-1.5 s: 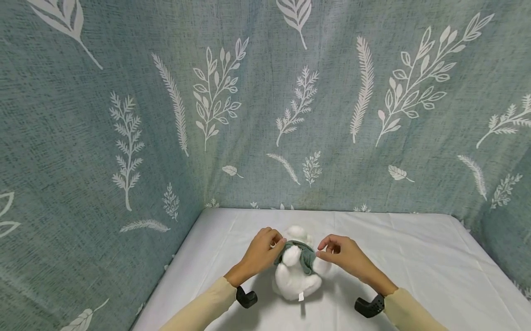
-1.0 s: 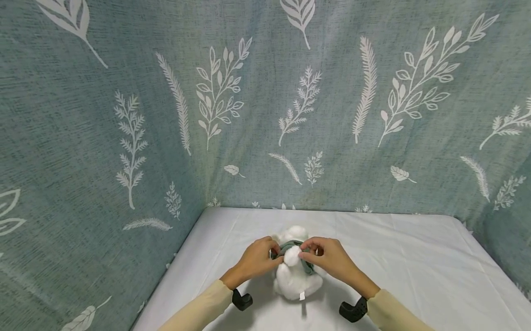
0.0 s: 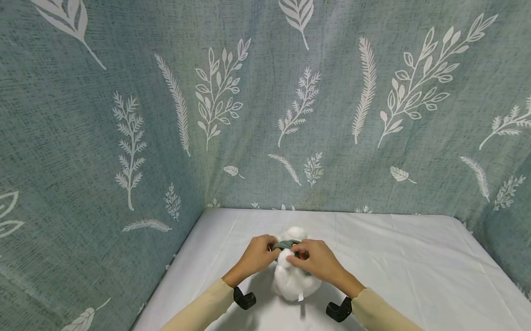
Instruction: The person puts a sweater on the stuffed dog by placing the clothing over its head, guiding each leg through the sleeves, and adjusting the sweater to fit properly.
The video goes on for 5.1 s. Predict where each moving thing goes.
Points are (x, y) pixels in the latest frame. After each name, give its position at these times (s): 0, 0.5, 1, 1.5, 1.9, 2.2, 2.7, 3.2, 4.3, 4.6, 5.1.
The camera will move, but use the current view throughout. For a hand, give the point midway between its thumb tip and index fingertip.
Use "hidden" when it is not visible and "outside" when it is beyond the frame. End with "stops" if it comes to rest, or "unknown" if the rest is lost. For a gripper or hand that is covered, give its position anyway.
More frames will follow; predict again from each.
small green sweater: (288, 246) (286, 249) (287, 250) (284, 249) (285, 250) (284, 251) (286, 251) (295, 253) stops
right hand: (281, 257) (282, 256) (286, 249) (282, 251) (282, 254) (278, 251) (286, 257) (298, 261) (290, 260) (294, 267) (301, 241)

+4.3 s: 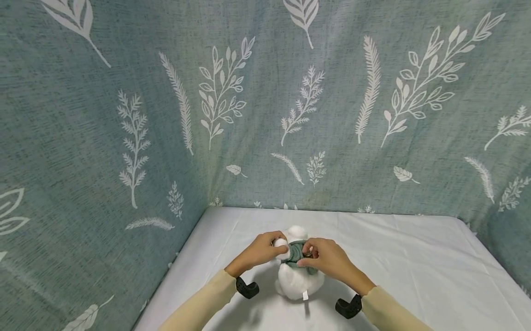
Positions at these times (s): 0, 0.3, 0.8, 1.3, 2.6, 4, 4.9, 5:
white stuffed dog: (296, 266) (297, 265) (297, 265) (293, 262) (302, 238) (303, 251) (306, 255) (307, 255)
small green sweater: (296, 255) (297, 254) (297, 254) (293, 253) (305, 254) (310, 268) stops
left hand: (281, 246) (282, 246) (275, 245) (273, 249) (288, 242) (290, 249) (306, 231) (310, 233)
right hand: (293, 259) (297, 267) (303, 241) (303, 252) (307, 239) (308, 251) (316, 253) (317, 253)

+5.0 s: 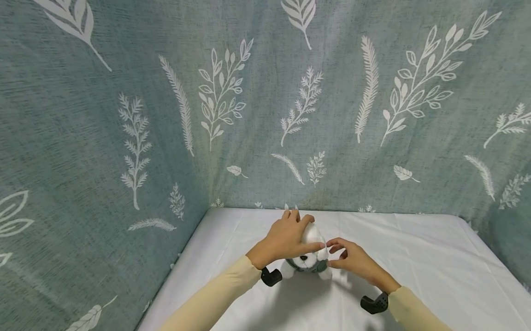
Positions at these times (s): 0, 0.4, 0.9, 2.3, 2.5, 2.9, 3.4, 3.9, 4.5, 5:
white stuffed dog: (308, 255) (309, 257) (310, 259) (308, 259) (304, 260) (302, 263) stops
small green sweater: (313, 268) (315, 267) (313, 271) (311, 267) (305, 267) (303, 270) (301, 270) (305, 267) stops
left hand: (310, 232) (310, 239) (310, 244) (301, 237) (299, 239) (296, 247) stops
right hand: (317, 252) (318, 253) (320, 252) (319, 251) (319, 250) (314, 255) (307, 256) (324, 264) (311, 253) (319, 257)

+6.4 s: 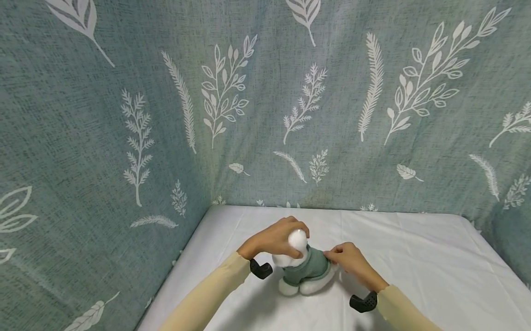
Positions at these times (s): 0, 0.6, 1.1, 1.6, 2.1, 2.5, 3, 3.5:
white stuffed dog: (301, 263) (300, 261) (298, 260) (297, 258) (299, 257) (308, 245) (318, 244) (318, 244)
small green sweater: (307, 266) (307, 266) (307, 266) (305, 265) (308, 267) (310, 262) (318, 264) (319, 262)
left hand: (298, 246) (298, 234) (281, 228) (285, 242) (286, 246) (293, 249) (301, 250) (302, 249)
right hand: (319, 256) (322, 260) (306, 277) (293, 280) (297, 276) (311, 256) (321, 253) (323, 253)

